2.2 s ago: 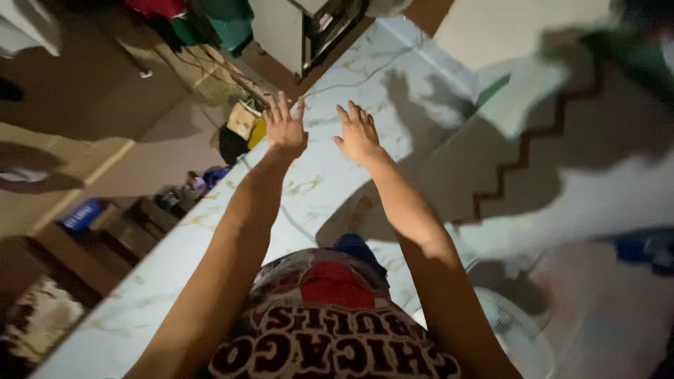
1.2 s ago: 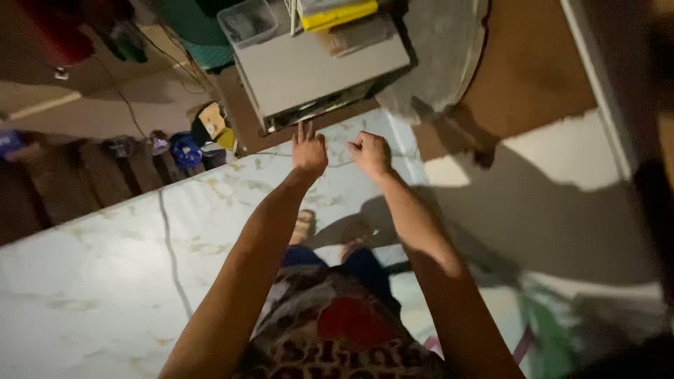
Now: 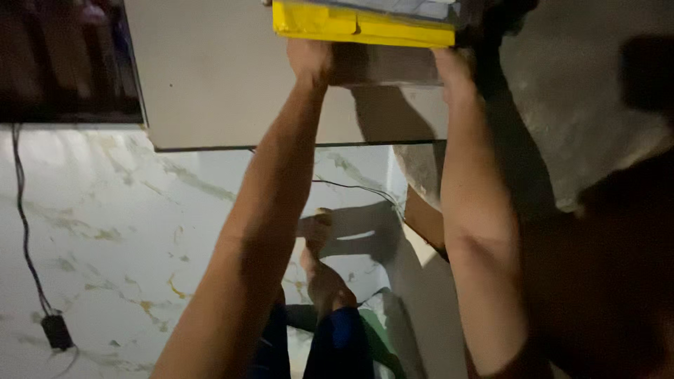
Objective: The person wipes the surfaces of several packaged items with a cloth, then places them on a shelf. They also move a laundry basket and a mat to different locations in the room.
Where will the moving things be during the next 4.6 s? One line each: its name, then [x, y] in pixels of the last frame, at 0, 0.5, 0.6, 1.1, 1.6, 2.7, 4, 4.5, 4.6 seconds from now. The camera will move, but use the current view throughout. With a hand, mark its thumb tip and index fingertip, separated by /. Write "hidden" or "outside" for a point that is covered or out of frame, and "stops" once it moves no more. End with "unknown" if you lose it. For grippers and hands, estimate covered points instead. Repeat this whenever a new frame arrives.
clear plastic envelope with brown envelope: [383, 63] [316, 103] [296, 112] [194, 83] [186, 93] [138, 125] hidden hidden hidden
pink-topped folder stack: hidden [394, 49] [369, 60] [313, 65] stops
left hand: [327, 25]/[318, 23] [239, 119]/[231, 117] [209, 116]/[202, 107] [163, 143]/[104, 113] [122, 149]/[107, 130] [25, 169]/[20, 129] unknown
right hand: [423, 36]/[460, 35] [319, 171]/[341, 162] [287, 187]/[306, 177] [171, 175]/[195, 159] [261, 130]/[296, 105] [230, 130]/[285, 82] unknown

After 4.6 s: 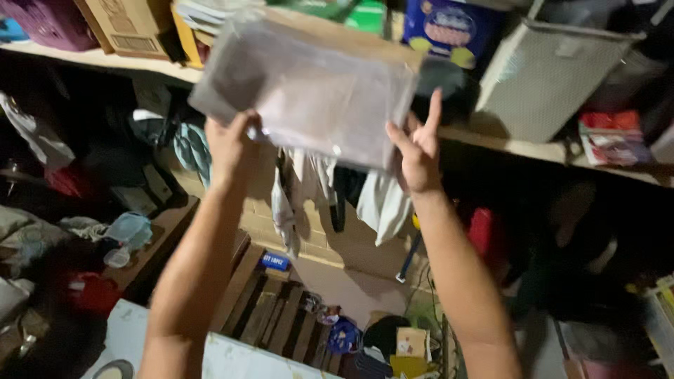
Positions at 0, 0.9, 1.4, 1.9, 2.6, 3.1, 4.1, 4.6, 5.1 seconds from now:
clear plastic envelope with brown envelope: [311, 89] outside outside outside outside outside hidden hidden hidden
pink-topped folder stack: [606, 366] [606, 366] [606, 366] [606, 366] [606, 366] [606, 366] [606, 366] [606, 366] outside
left hand: [248, 110]/[242, 98] outside outside outside outside outside outside/[618, 378] outside outside
right hand: [389, 126]/[429, 82] [348, 16]/[343, 0] outside outside outside outside outside outside outside

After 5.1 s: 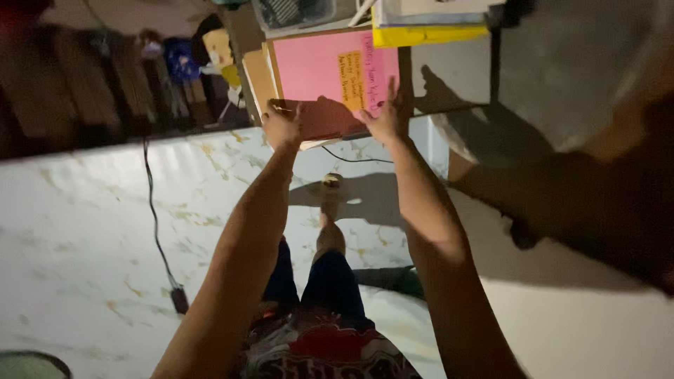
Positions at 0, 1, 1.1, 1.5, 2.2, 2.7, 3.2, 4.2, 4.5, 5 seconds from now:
pink-topped folder stack: [333, 82] [317, 88] [314, 88] [311, 110] [285, 99] [317, 77] [285, 72] hidden hidden hidden
left hand: [301, 106]/[271, 101] [274, 120]/[243, 97] [289, 114]/[255, 102] [271, 123]/[257, 126] [238, 127]/[214, 110] [265, 104]/[253, 85] [237, 104]/[218, 89] unknown
right hand: [360, 109]/[392, 74] [359, 99]/[387, 70] [357, 97]/[385, 73] [353, 105]/[360, 83] [349, 94]/[349, 84] [365, 80]/[379, 48] [349, 77]/[356, 45] unknown

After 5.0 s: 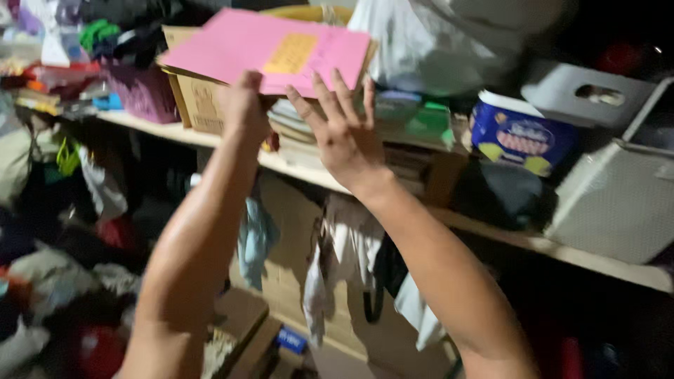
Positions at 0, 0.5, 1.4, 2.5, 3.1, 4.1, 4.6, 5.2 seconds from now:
pink-topped folder stack: [270, 53] [292, 62] [290, 65] hidden hidden hidden hidden hidden
left hand: [253, 77]/[258, 74] [271, 68]/[262, 80] [260, 80]/[254, 58] [469, 273]/[480, 236] outside outside outside outside
right hand: [326, 117]/[295, 87] [328, 93]/[311, 82] [325, 104]/[316, 83] [479, 278]/[491, 240] outside outside outside outside

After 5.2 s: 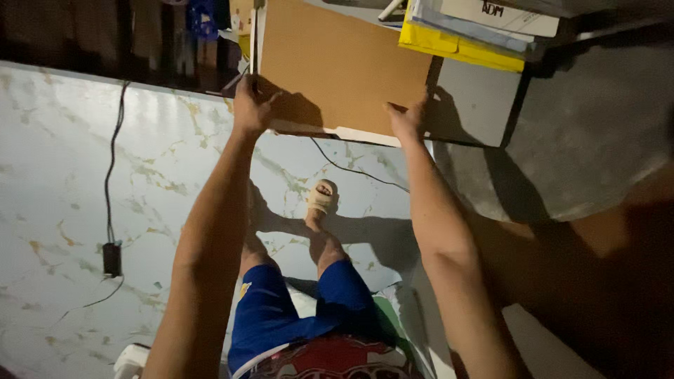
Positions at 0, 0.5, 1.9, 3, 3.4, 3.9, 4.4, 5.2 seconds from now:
brown manila folder stack: [342, 72] [324, 96] [142, 47] hidden hidden hidden hidden hidden
left hand: [273, 97]/[255, 80] [252, 114]/[235, 108] [3, 70]/outside unknown
right hand: [384, 105]/[418, 85] [377, 125]/[394, 109] [273, 85]/[275, 41] unknown

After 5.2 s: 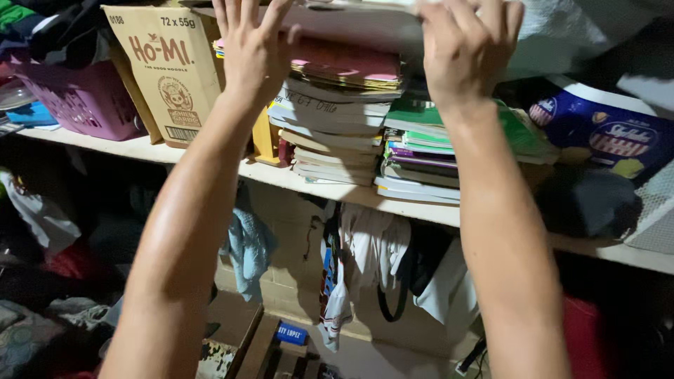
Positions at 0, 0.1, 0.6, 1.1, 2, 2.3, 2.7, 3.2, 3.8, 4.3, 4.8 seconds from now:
brown manila folder stack: [326, 11] [320, 24] [216, 27] [216, 27] [216, 27] [216, 27] [216, 27] [216, 27] [216, 27] [332, 56] [319, 53]
white sheet of paper: [363, 26] [386, 24] outside [289, 186] [355, 224] [362, 225] [328, 265] [316, 226] [311, 208] [339, 130] [343, 130]
left hand: [296, 37]/outside [301, 45]/outside [312, 16]/[297, 8] [258, 101]/[239, 103] [356, 258]/[341, 225] [333, 254]/[326, 231] [290, 236]/[294, 227] [318, 254]/[319, 237] [325, 231]/[294, 185] [297, 65]/[314, 46] [294, 66]/[309, 35]

